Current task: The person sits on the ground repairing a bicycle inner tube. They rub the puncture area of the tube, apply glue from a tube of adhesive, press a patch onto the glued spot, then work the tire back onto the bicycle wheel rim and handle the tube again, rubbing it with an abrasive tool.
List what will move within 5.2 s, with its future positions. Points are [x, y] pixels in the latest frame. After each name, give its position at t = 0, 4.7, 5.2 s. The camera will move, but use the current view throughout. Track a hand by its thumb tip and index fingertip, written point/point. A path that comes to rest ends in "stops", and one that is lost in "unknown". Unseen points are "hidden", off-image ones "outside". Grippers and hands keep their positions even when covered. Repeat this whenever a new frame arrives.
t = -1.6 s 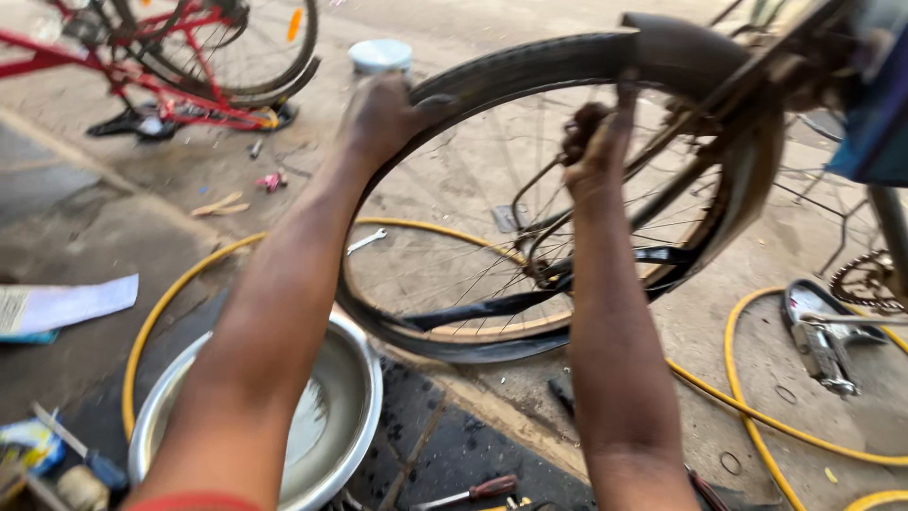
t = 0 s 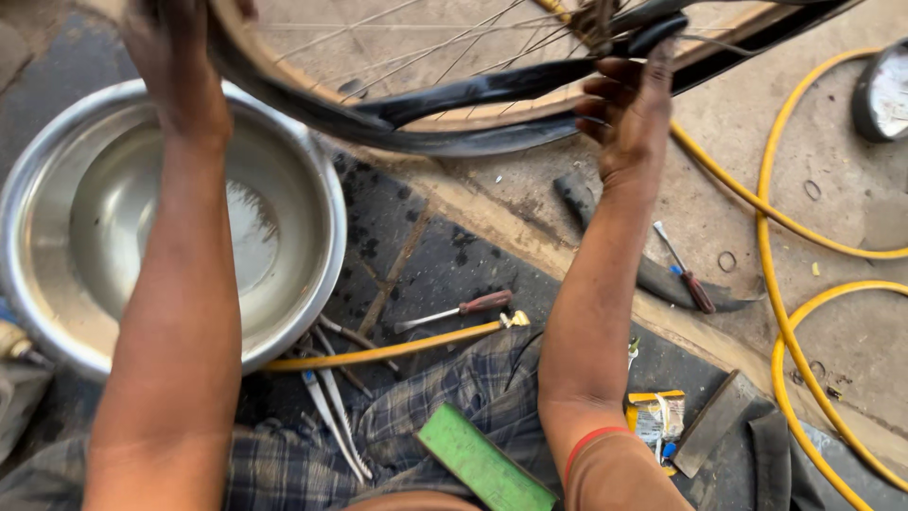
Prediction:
black rubber tube scrap: [638, 267] [640, 299] [615, 397]
bicycle wheel with tire: [518, 43] [511, 77] [511, 77]
black bicycle inner tube: [525, 81] [563, 57] [563, 57]
left hand: [190, 4]/[217, 10] [418, 288]/[426, 202] [488, 415]/[489, 360]
right hand: [678, 50]/[611, 70] [563, 339]/[579, 313] [730, 362]/[661, 352]

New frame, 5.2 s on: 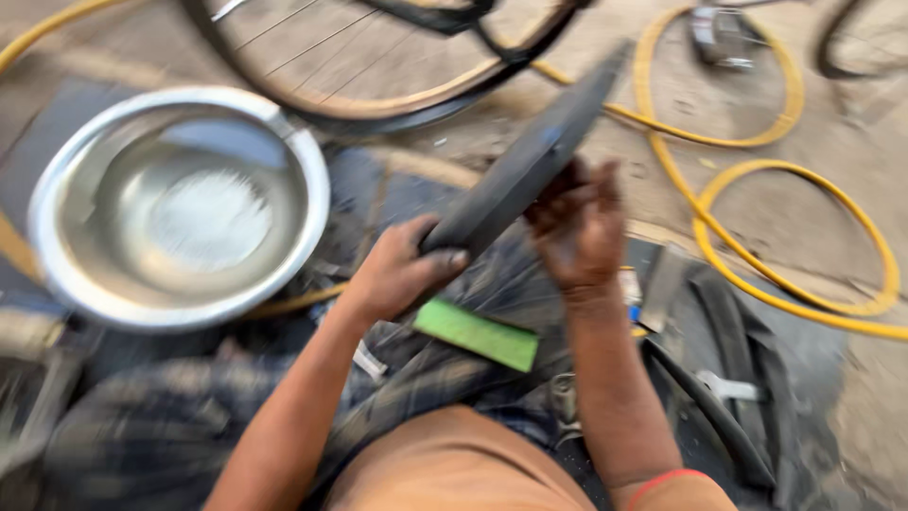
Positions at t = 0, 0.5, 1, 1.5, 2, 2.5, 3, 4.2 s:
black rubber tube scrap: [522, 168] [395, 239] [407, 255] [386, 272] [388, 263] [386, 257] [391, 265] [379, 306]
left hand: [460, 260]/[452, 231] [343, 252]/[409, 279] [391, 304]/[378, 270] [395, 300]/[391, 283] [386, 302]/[365, 291] [386, 303]/[384, 303] [383, 325]/[392, 312] [359, 291]/[350, 284]
right hand: [607, 162]/[562, 169] [452, 204]/[444, 207] [422, 270]/[422, 242] [398, 310]/[403, 290] [401, 305]/[403, 291] [396, 306]/[402, 299] [390, 317]/[409, 312] [420, 298]/[421, 288]

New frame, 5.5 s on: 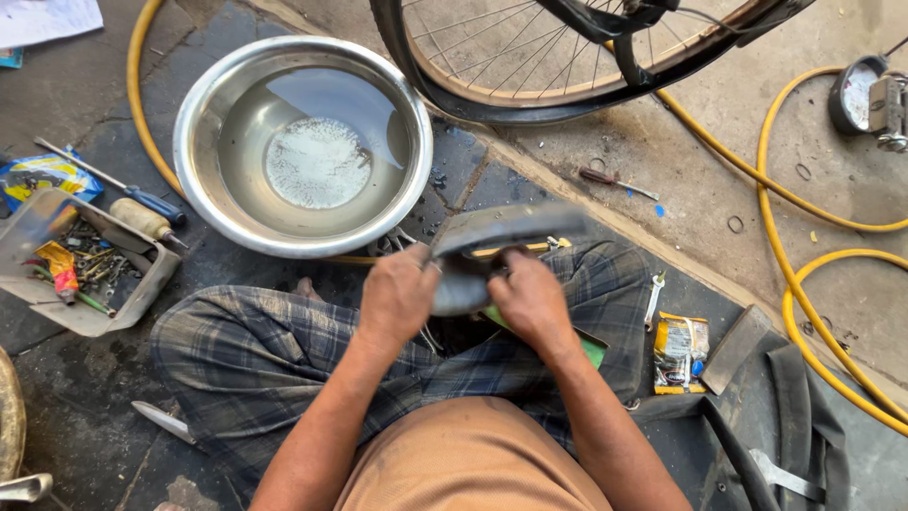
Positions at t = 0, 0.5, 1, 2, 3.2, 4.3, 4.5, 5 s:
black rubber tube scrap: [475, 253] [444, 251] [442, 249] [453, 282] [478, 237] [446, 246] [482, 242] [454, 264]
left hand: [438, 262]/[430, 266] [456, 274]/[442, 290] [441, 269]/[424, 244] [421, 264]/[416, 250] [446, 273]/[449, 251] [421, 248]/[424, 225] [439, 255]/[436, 221] [425, 255]/[433, 219]
right hand: [486, 277]/[495, 259] [462, 261]/[466, 253] [474, 276]/[478, 274] [471, 255]/[474, 248] [531, 198]/[521, 187] [480, 268]/[472, 233] [493, 234]/[485, 213] [482, 248]/[471, 237]

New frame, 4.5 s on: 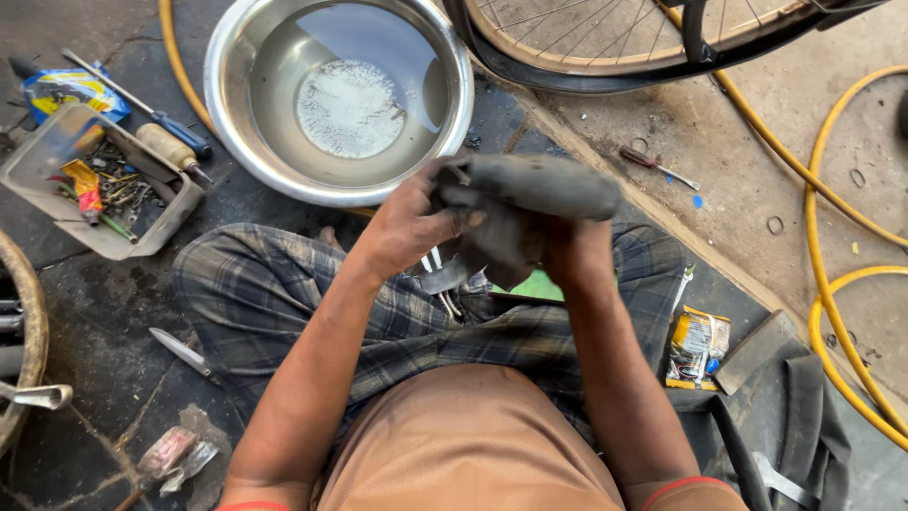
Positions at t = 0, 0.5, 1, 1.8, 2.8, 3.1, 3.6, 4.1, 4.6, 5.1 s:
black rubber tube scrap: [518, 210] [487, 229] [496, 207] [508, 265] [451, 211] [435, 194] [281, 172] [296, 181] [393, 177] [388, 151]
left hand: [472, 218]/[472, 182] [459, 216]/[470, 180] [471, 221]/[475, 188] [460, 234]/[496, 221] [456, 195]/[459, 189] [442, 177]/[439, 180] [267, 184]/[296, 189] [254, 180]/[288, 161] [349, 172]/[383, 159] [362, 157]/[385, 158]
right hand: [530, 203]/[524, 180] [518, 216]/[509, 203] [523, 221]/[520, 196] [523, 228]/[526, 215] [473, 254]/[473, 245] [450, 251]/[458, 244] [730, 294]/[729, 287] [442, 296]/[451, 295] [479, 277]/[484, 267] [461, 296]/[459, 279]

